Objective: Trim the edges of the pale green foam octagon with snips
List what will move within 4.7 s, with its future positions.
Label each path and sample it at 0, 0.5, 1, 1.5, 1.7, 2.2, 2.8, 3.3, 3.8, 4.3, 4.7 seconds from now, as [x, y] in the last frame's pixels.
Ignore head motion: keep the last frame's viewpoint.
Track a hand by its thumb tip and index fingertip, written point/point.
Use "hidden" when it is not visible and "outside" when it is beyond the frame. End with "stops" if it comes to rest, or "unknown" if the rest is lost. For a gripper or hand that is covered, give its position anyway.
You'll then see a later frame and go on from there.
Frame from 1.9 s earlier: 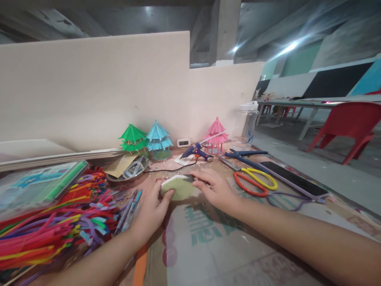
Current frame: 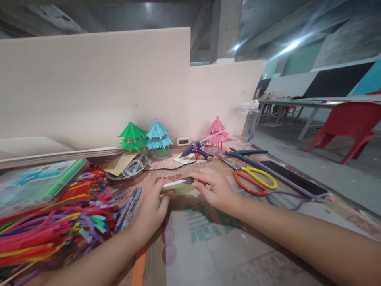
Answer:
small metal snips: [190, 181] [190, 182] [191, 182] [191, 182] [191, 182] [192, 179] [190, 182] [189, 184] [196, 170] [192, 178] [190, 180]
left hand: [171, 188]/[174, 188] [171, 190]/[174, 189] [171, 192]/[174, 190] [170, 189]/[173, 186] [170, 190]/[174, 185] [171, 188]/[173, 182] [169, 190]/[173, 188] [170, 192]/[173, 190] [172, 187]/[172, 181] [172, 188]/[173, 181] [172, 191]/[174, 183]
right hand: [192, 182]/[185, 178] [191, 183]/[186, 181] [191, 182]/[185, 181] [191, 183]/[185, 181] [191, 184]/[185, 181] [193, 180]/[187, 177] [192, 184]/[186, 181] [191, 186]/[185, 183] [195, 174]/[191, 172] [194, 181]/[186, 174] [191, 184]/[184, 176]

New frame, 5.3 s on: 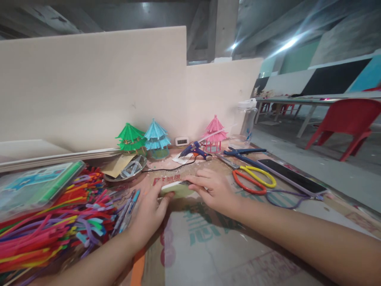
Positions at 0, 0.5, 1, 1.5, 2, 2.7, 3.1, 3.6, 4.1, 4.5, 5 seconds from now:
small metal snips: [188, 183] [188, 183] [183, 186] [195, 169] [197, 179] [188, 182] [188, 183] [188, 183] [187, 184] stops
right hand: [189, 185]/[181, 181] [189, 185]/[181, 179] [189, 189]/[181, 182] [194, 172]/[189, 170] [188, 182]/[189, 186] [189, 184]/[182, 180] [188, 185]/[182, 181] [189, 183]/[183, 181] [188, 186]/[181, 182] stops

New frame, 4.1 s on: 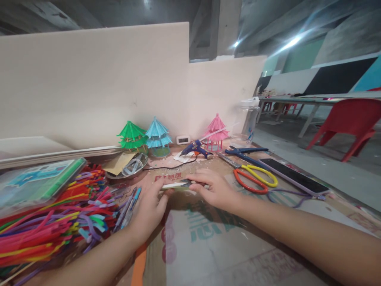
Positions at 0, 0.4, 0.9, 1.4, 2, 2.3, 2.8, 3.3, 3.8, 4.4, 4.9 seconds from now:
small metal snips: [189, 182] [188, 184] [188, 184] [186, 186] [194, 170] [191, 174] [189, 180] stops
right hand: [189, 184]/[182, 180] [188, 187]/[181, 183] [188, 186]/[182, 183] [186, 191]/[180, 184] [194, 173]/[189, 168] [192, 177]/[186, 173] [190, 181]/[185, 179] stops

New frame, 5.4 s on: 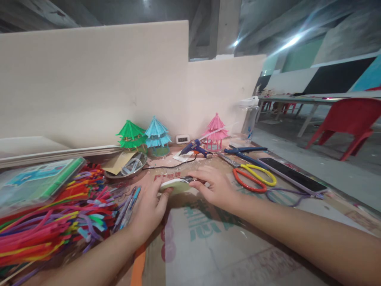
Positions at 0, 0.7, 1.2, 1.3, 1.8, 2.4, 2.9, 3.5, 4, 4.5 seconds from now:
small metal snips: [189, 180] [190, 175] [194, 169] [194, 169] [194, 175] [189, 178] [189, 180] [189, 180] [189, 179] [188, 182]
right hand: [189, 181]/[185, 178] [191, 176]/[186, 173] [194, 172]/[188, 170] [194, 171]/[188, 171] [190, 178]/[189, 180] [192, 180]/[184, 175] [191, 182]/[183, 178] [191, 180]/[185, 178] [192, 178]/[186, 176] [191, 182]/[184, 180]

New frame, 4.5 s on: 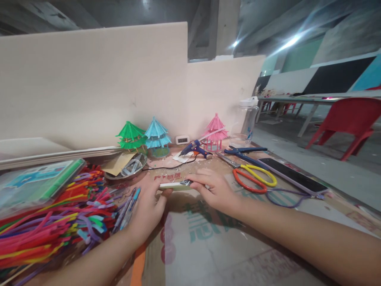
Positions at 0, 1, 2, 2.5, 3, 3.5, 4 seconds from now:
small metal snips: [188, 183] [192, 173] [188, 180] [189, 179] [188, 181] stops
right hand: [190, 183]/[184, 181] [193, 175]/[186, 172] [191, 180]/[185, 179] [191, 180]/[186, 178] [191, 181]/[184, 180] stops

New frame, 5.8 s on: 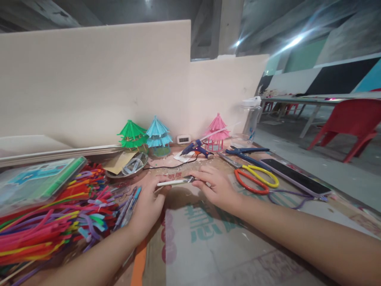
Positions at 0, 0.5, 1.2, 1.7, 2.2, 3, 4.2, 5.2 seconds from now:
small metal snips: [190, 179] [190, 183] [191, 181] [189, 183] [194, 167] [201, 174] [191, 178] [190, 181]
right hand: [193, 181]/[186, 176] [192, 184]/[186, 181] [193, 182]/[187, 178] [192, 184]/[186, 182] [196, 171]/[191, 168] [194, 174]/[198, 181] [194, 180]/[186, 174] [192, 182]/[186, 179]

